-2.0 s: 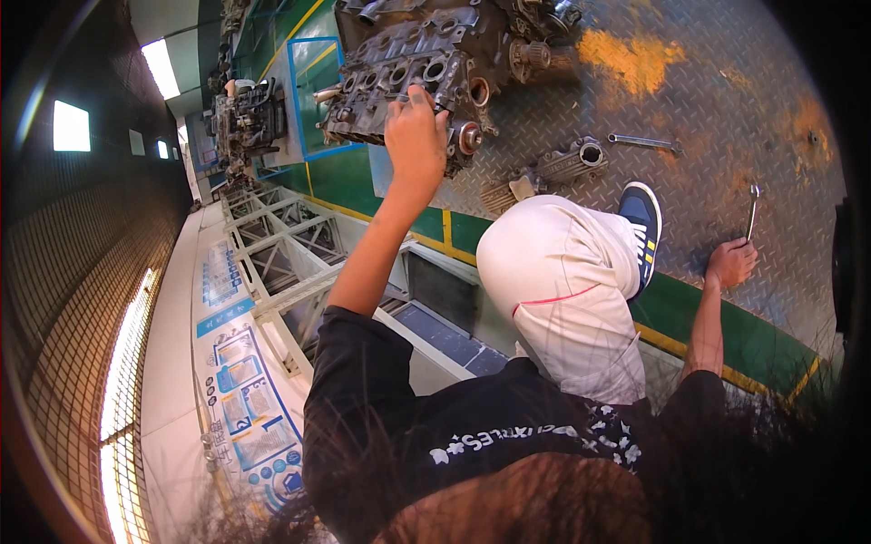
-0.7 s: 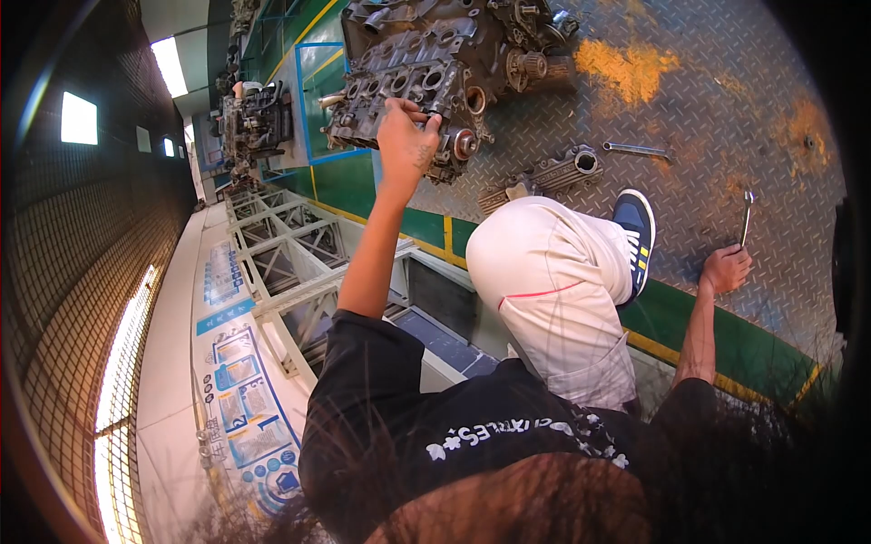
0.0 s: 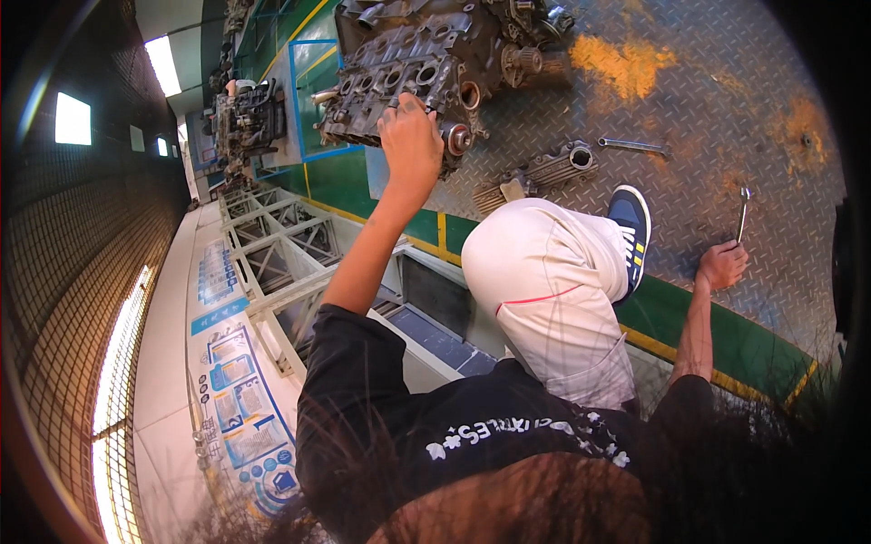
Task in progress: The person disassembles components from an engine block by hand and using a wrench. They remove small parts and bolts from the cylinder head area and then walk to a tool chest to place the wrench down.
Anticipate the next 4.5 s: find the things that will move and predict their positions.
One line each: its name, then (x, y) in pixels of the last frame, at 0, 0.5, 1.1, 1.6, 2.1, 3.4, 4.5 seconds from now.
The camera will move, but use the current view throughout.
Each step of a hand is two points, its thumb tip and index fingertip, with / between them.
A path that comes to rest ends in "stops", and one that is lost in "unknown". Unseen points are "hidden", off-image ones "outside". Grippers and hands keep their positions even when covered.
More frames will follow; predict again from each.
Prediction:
large silver combination wrench: (742, 219) (744, 219) (678, 154) (465, 50) (419, 54) (405, 81) (477, 74)
left hand: (434, 113)/(420, 106) (431, 112)/(411, 101) (444, 111)/(410, 96) (431, 137)/(404, 125) (476, 228)/(460, 214) (469, 232)/(462, 216) (391, 135)/(373, 127)
right hand: (734, 239)/(739, 247) (736, 237)/(741, 243) (731, 193)/(736, 186) (450, 76)/(454, 55) (417, 73)/(421, 66) (380, 76)/(400, 73) (467, 109)/(444, 102)

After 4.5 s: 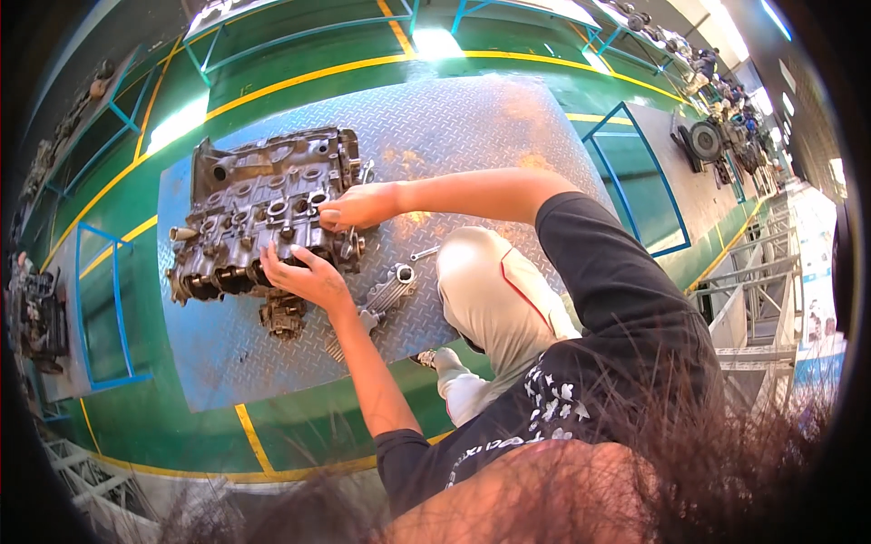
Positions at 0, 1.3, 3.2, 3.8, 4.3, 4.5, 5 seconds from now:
large silver combination wrench: (362, 194) (369, 195) (371, 201) (368, 193) (364, 196) (371, 217) (362, 193)
left hand: (293, 250)/(270, 246) (266, 248)/(254, 239) (270, 242)/(260, 236) (263, 236)/(275, 257) (379, 341)/(391, 343) (379, 363)/(396, 360) (387, 377)/(403, 371)
right hand: (349, 228)/(330, 224) (346, 237)/(330, 229) (354, 217)/(340, 219) (364, 212)/(348, 215) (361, 203)/(346, 212) (355, 212)/(340, 217) (352, 208)/(341, 210)

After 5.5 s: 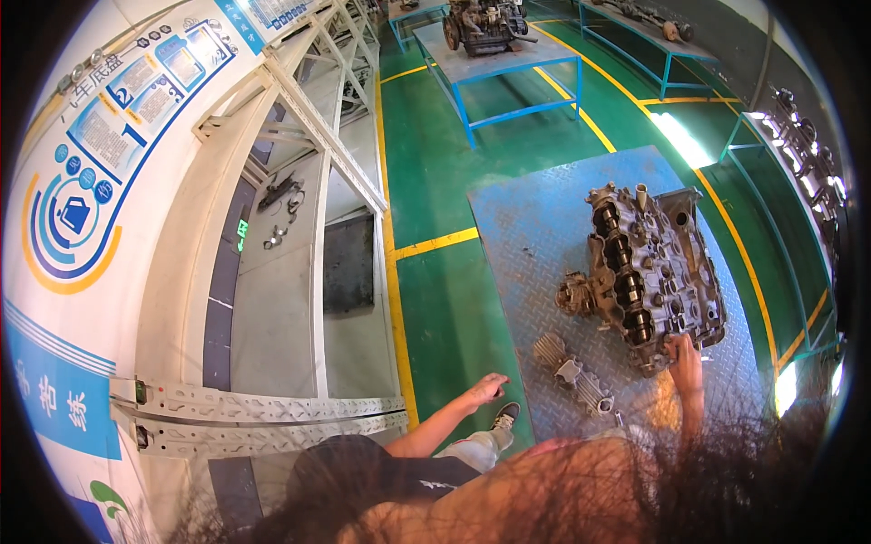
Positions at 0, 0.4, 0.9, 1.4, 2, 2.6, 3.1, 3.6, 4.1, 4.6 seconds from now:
large silver combination wrench: (687, 356) (674, 363) (689, 363) (683, 359) (679, 363) (683, 360) (672, 356) (666, 358) (686, 357) (680, 359)
left hand: (507, 376)/(512, 383) (515, 379)/(519, 386) (500, 393)/(506, 400) (491, 392)/(498, 400) (486, 396)/(494, 403) (550, 361)/(557, 369) (625, 336)/(630, 335) (660, 339)/(670, 332) (662, 344)/(668, 335) (664, 345)/(674, 336)
right hand: (676, 349)/(676, 340) (666, 346)/(672, 337) (674, 353)/(674, 342) (669, 357)/(671, 334) (670, 360)/(673, 335) (661, 353)/(664, 334) (657, 356)/(660, 330) (664, 343)/(674, 347) (680, 345)/(682, 342) (676, 349)/(675, 347)

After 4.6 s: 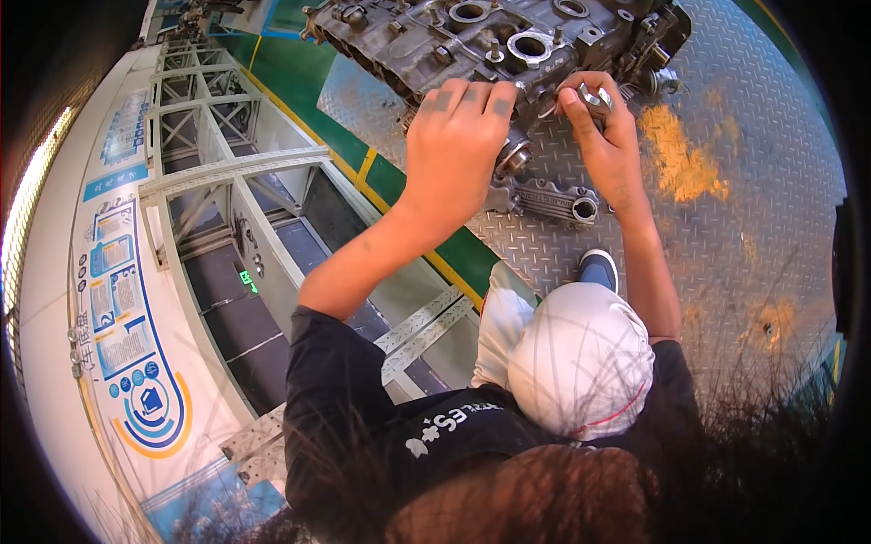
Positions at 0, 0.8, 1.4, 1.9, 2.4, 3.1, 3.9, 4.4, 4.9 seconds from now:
large silver combination wrench: (593, 107) (601, 102) (573, 107) (570, 110) (581, 108) (577, 105) hidden hidden hidden
left hand: (512, 113)/(506, 89) (507, 115)/(491, 99) (506, 108)/(496, 87) (491, 123)/(508, 99) (506, 112)/(502, 84) (500, 116)/(495, 82) (492, 101)/(503, 77) (503, 137)/(512, 103) (508, 100)/(510, 85)
right hand: (564, 97)/(567, 94) (573, 95)/(575, 93) (552, 105)/(555, 103) (550, 111)/(557, 107) (565, 106)/(570, 101) (558, 101)/(560, 101) unknown

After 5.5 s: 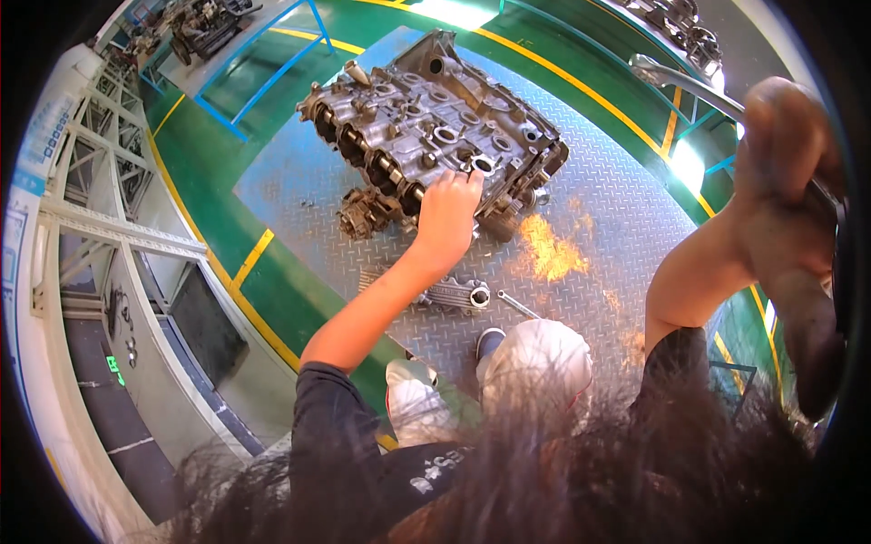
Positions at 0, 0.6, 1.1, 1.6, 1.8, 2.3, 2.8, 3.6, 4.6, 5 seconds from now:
large silver combination wrench: (735, 112) (777, 72) (791, 95) (801, 115) (759, 188) (484, 207) (480, 210) (495, 207) (508, 217) (511, 216)
left hand: (464, 197)/(471, 184) (463, 201)/(470, 178) (463, 205)/(472, 185) (468, 193)/(478, 170) (463, 201)/(468, 182) (450, 199)/(452, 189) (443, 200)/(442, 183) (457, 205)/(465, 182) (464, 201)/(460, 175) (464, 211)/(467, 183)

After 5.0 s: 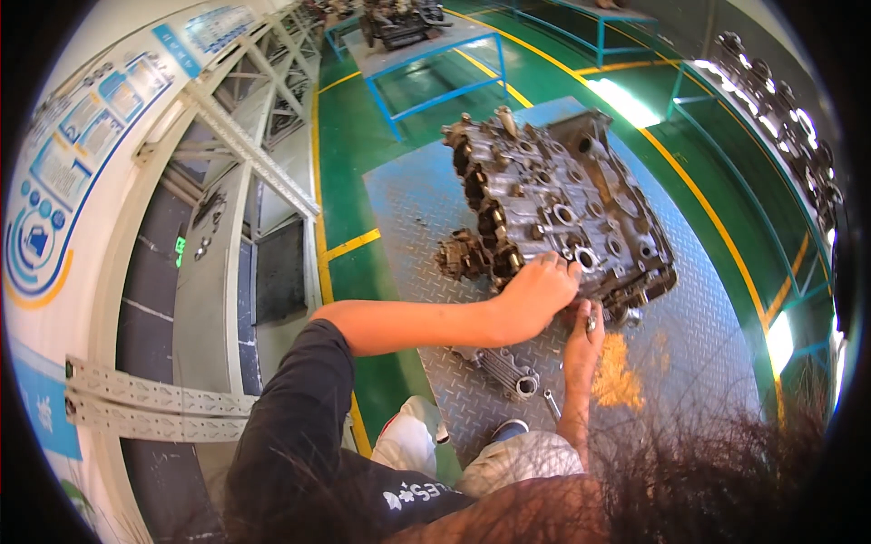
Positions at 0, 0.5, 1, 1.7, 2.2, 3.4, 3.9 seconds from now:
large silver combination wrench: (591, 324) (593, 323) (589, 325) (582, 322) (582, 321) (580, 310) (561, 291)
left hand: (548, 298)/(563, 272) (568, 303)/(570, 292) (550, 286)/(559, 268) (551, 290)/(562, 271) (552, 293)/(570, 273) (535, 233)/(532, 211) (522, 220)/(530, 217)
right hand: (586, 301)/(572, 307) (589, 304)/(574, 309) (588, 303)/(572, 309) (581, 301)/(568, 309) (584, 299)/(568, 308) (563, 297)/(569, 283) (550, 286)/(553, 280)

